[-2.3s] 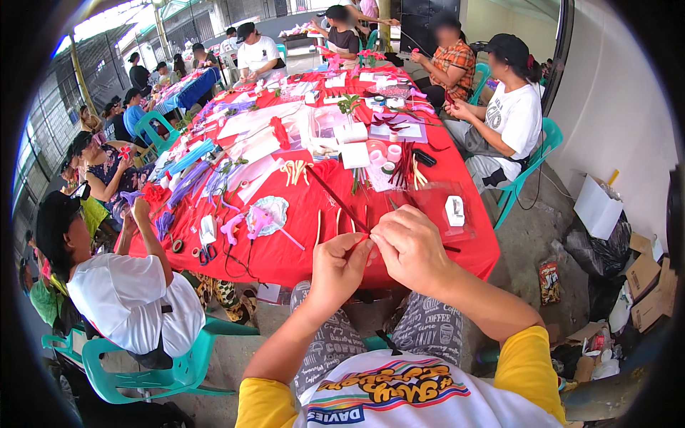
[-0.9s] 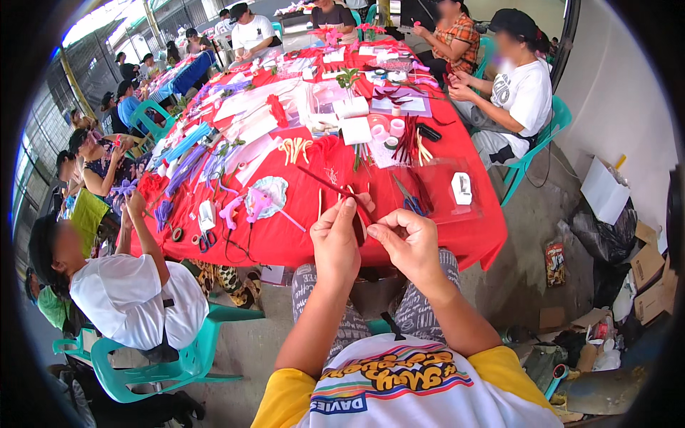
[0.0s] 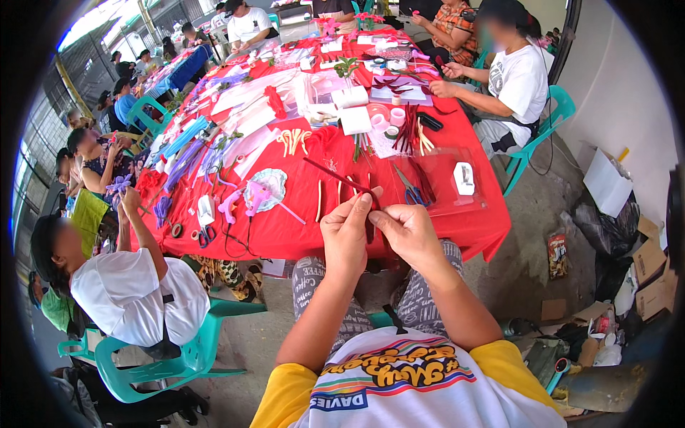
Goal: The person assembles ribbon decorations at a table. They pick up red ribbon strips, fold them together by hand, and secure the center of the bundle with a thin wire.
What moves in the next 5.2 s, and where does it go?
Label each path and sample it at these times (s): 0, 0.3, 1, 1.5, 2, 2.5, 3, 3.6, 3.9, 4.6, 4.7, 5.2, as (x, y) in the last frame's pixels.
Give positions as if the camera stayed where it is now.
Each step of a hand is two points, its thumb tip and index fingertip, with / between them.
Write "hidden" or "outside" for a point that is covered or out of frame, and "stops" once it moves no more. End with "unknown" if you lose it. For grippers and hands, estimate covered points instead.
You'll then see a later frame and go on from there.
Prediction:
left hand: (364, 197)/(373, 190) (367, 201)/(378, 196) (367, 201)/(379, 195) (361, 192)/(375, 191) (362, 195)/(374, 191) (360, 192)/(369, 194) (352, 205)/(355, 206) (354, 210)/(354, 206) (359, 205)/(360, 204) stops
right hand: (374, 215)/(378, 227) (371, 217)/(377, 234) (370, 221)/(366, 232) (370, 224)/(366, 234) (373, 223)/(368, 230) (367, 229)/(368, 240) (379, 225)/(379, 240) (378, 232)/(381, 248) (376, 229)/(379, 245) (372, 223)/(372, 231) (378, 215)/(375, 221) (382, 214)/(376, 225)

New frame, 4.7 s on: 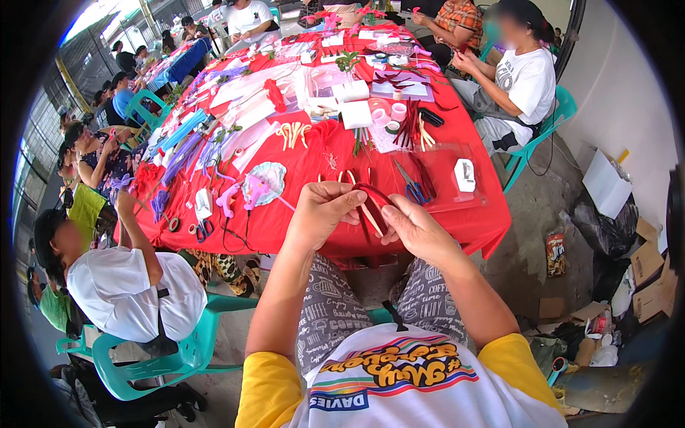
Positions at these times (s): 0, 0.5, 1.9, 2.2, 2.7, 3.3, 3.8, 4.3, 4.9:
dark red pipe cleaner bundle: (372, 195) (371, 197) (389, 209) (389, 210) (383, 209) (390, 217) (393, 207) (389, 204) (385, 207)
left hand: (362, 192)/(365, 197) (363, 195)/(365, 198) (379, 204)/(384, 207) (380, 204)/(383, 206) (376, 209)/(379, 212) (383, 207)/(388, 210) (384, 201)/(390, 202) (381, 197)/(387, 190) (376, 196)/(378, 187)
right hand: (381, 210)/(377, 216) (385, 209)/(378, 220) (390, 221)/(380, 234) (388, 223)/(381, 237) (395, 215)/(396, 222) (398, 220)/(395, 230) (396, 216)/(398, 231) (388, 216)/(385, 225) (383, 218)/(380, 229)

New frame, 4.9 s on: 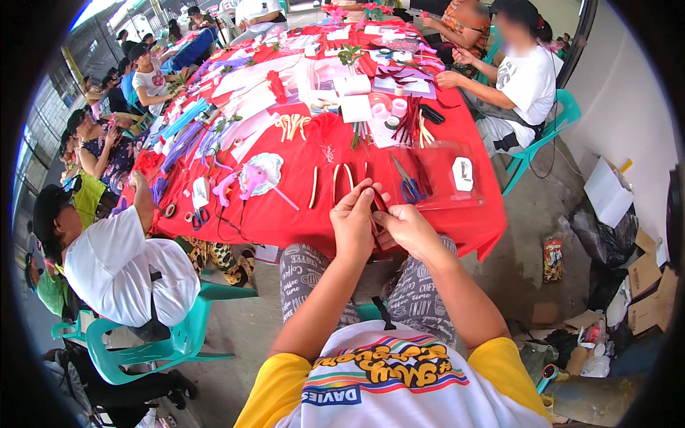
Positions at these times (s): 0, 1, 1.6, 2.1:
dark red pipe cleaner bundle: (378, 201) (345, 251) (371, 206) (379, 189)
left hand: (369, 190)/(372, 181) (338, 225)/(331, 246) (328, 193)/(322, 192) (316, 193)/(307, 189)
right hand: (375, 213)/(372, 224) (348, 261)/(357, 265) (374, 216)/(378, 222) (379, 197)/(381, 205)

